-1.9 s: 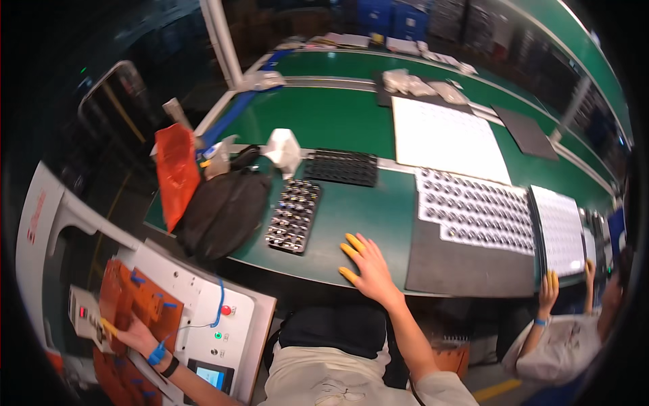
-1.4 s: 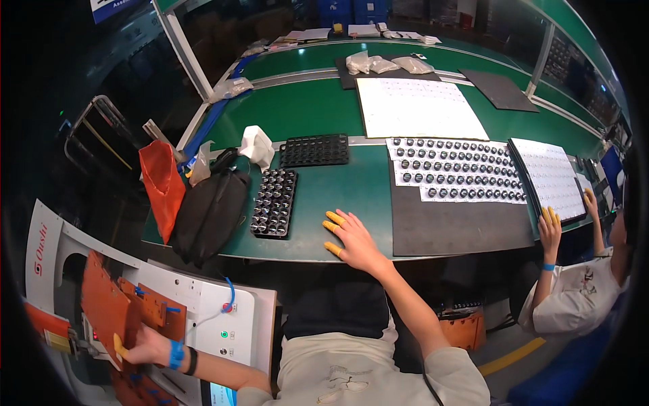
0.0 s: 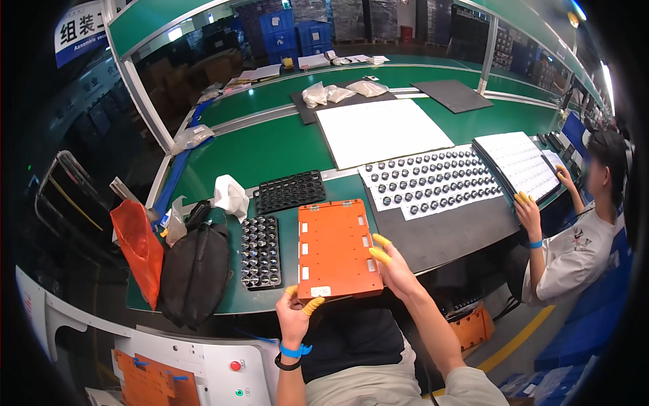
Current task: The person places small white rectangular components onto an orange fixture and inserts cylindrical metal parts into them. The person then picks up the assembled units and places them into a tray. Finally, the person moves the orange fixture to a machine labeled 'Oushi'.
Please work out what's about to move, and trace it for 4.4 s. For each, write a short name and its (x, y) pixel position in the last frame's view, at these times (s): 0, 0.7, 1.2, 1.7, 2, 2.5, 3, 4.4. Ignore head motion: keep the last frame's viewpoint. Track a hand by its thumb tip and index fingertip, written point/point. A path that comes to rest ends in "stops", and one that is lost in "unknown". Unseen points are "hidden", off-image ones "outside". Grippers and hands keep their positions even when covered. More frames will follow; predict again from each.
orange hinged fixture: (338, 250) (336, 241) (328, 228) (332, 215) stops
white square plate with metal cylinder: hidden hidden (348, 213) (348, 213) (349, 212) (378, 198) (405, 241) hidden
white square plate with metal cylinder: hidden hidden (355, 233) (355, 233) (355, 233) (355, 233) (355, 233) (381, 243)
right hand: (369, 247)/(367, 237) (354, 280)/(342, 257) (328, 161)/(338, 138) (346, 169)/(351, 165) (361, 212)/(376, 212) (389, 198)/(398, 199) (410, 252)/(422, 241) (397, 252)/(409, 245)

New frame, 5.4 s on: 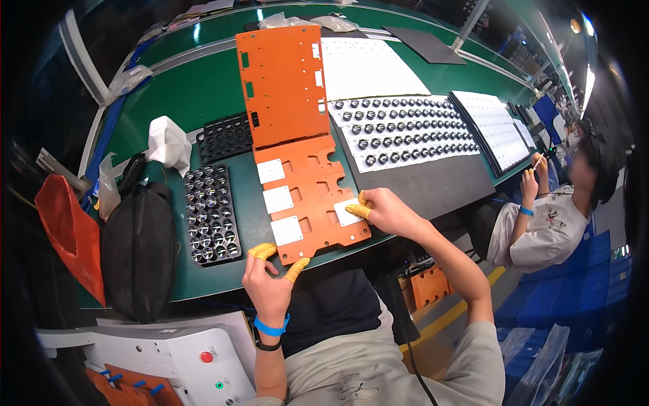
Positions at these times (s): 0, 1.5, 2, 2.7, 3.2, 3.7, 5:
white square plate with metal cylinder: (348, 212) (420, 187) (432, 184) (476, 161) stops
left hand: (303, 262)/(275, 252) (296, 262)/(271, 249) (266, 236)/(252, 232) (255, 241)/(247, 237) (268, 232)/(252, 228) (259, 209)/(249, 215) (245, 210)/(242, 207)
right hand: (348, 209)/(364, 213) (439, 194)/(437, 183) (438, 189)/(445, 185) (478, 164)/(482, 161) (479, 161)/(485, 157) (476, 160)/(481, 159) (479, 159)/(482, 161)

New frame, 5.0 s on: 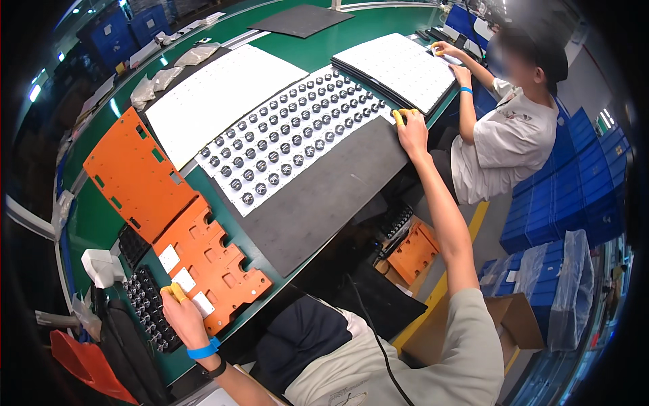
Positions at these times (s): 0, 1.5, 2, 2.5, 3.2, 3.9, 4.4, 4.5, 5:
white square plate with metal cylinder: (203, 303) (349, 170) (386, 122) (391, 118) (386, 120) (386, 120) hidden hidden hidden
white square plate with metal cylinder: (184, 280) (253, 306) (232, 312) (232, 315) (242, 295) (352, 169) (386, 126) stops
left hand: (175, 294)/(174, 291) (223, 272)/(233, 248) (203, 286)/(205, 261) (203, 288)/(206, 263) (227, 267)/(246, 242) (251, 252)/(245, 240) (249, 261)/(244, 249) (250, 262)/(245, 250) (235, 262)/(230, 254)
right hand: (395, 113)/(401, 113) (355, 175)/(358, 162) (388, 123)/(392, 116) (385, 120)/(398, 101) (316, 200)/(324, 166) (356, 177)/(359, 166) (383, 126)/(384, 119) (382, 125)/(383, 118) (377, 123)/(389, 103)

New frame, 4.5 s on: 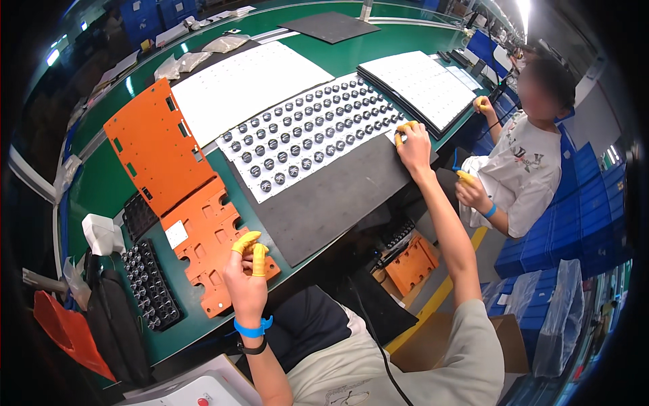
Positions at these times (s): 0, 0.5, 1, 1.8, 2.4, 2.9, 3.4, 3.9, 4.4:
white square plate with metal cylinder: (176, 234) (176, 234) (180, 231) (300, 233) (390, 143) (391, 137) hidden hidden hidden
left hand: (261, 248)/(257, 235) (247, 245)/(242, 237) (172, 235)/(168, 243) (297, 229)/(311, 230) (268, 241)/(231, 218) (268, 241)/(230, 218) (268, 236)/(228, 215) (268, 238)/(228, 217) (285, 256)/(238, 229)
right hand: (399, 137)/(401, 130) (394, 134)/(408, 116) (400, 133)/(411, 117) (304, 243)/(310, 221) (393, 146)/(394, 136) (394, 140)/(392, 130) (356, 150)/(354, 135) (230, 117)/(237, 91) (189, 91)/(202, 72)

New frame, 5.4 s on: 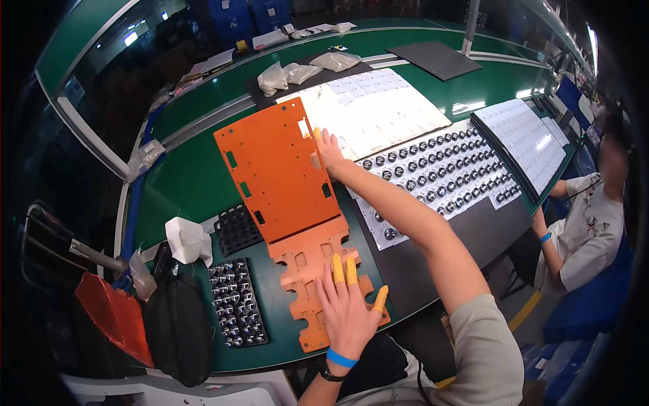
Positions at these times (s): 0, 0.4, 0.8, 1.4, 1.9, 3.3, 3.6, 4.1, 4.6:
small stack of white square plates: hidden hidden hidden hidden hidden hidden hidden (326, 121) (323, 269)
left hand: (383, 289)/(346, 262) (381, 287)/(347, 260) (383, 287)/(349, 259) (385, 288)/(351, 260) (384, 286)/(350, 259) (385, 288)/(350, 261) (386, 289)/(350, 263) (386, 288)/(352, 262) (297, 250)/(342, 230)
right hand: (306, 162)/(308, 139) (302, 153)/(307, 153) (293, 155)/(296, 155) (291, 149)/(294, 150) (333, 144)/(334, 144) (315, 149)/(316, 144) (315, 144)/(314, 140) (329, 121)/(327, 116) (343, 284)/(323, 268)

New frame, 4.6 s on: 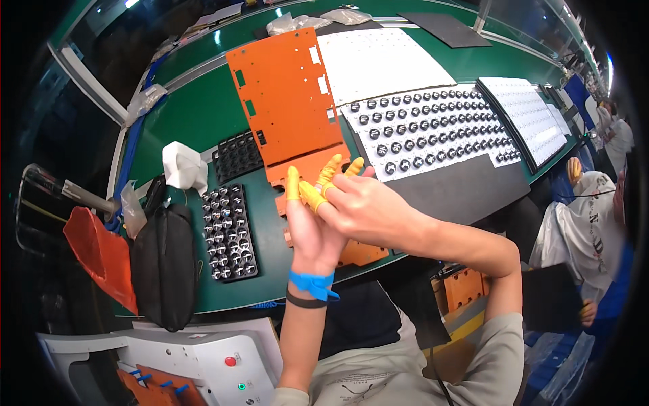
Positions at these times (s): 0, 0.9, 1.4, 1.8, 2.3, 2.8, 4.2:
small stack of white square plates: (319, 191) (328, 213) (330, 212) (329, 209) (328, 209) (330, 212) (329, 217)
left hand: (294, 169)/(342, 152) (314, 192)/(328, 185) (317, 191)/(332, 182) (316, 187)/(330, 178) (314, 188)/(329, 177) (314, 193)/(330, 182) (309, 194)/(331, 178)
right hand: (339, 209)/(320, 188) (332, 95)/(348, 87) (341, 98)/(344, 99) (341, 89)/(342, 90) (342, 99)/(350, 96) (341, 86)/(340, 84) (374, 78)/(364, 54)

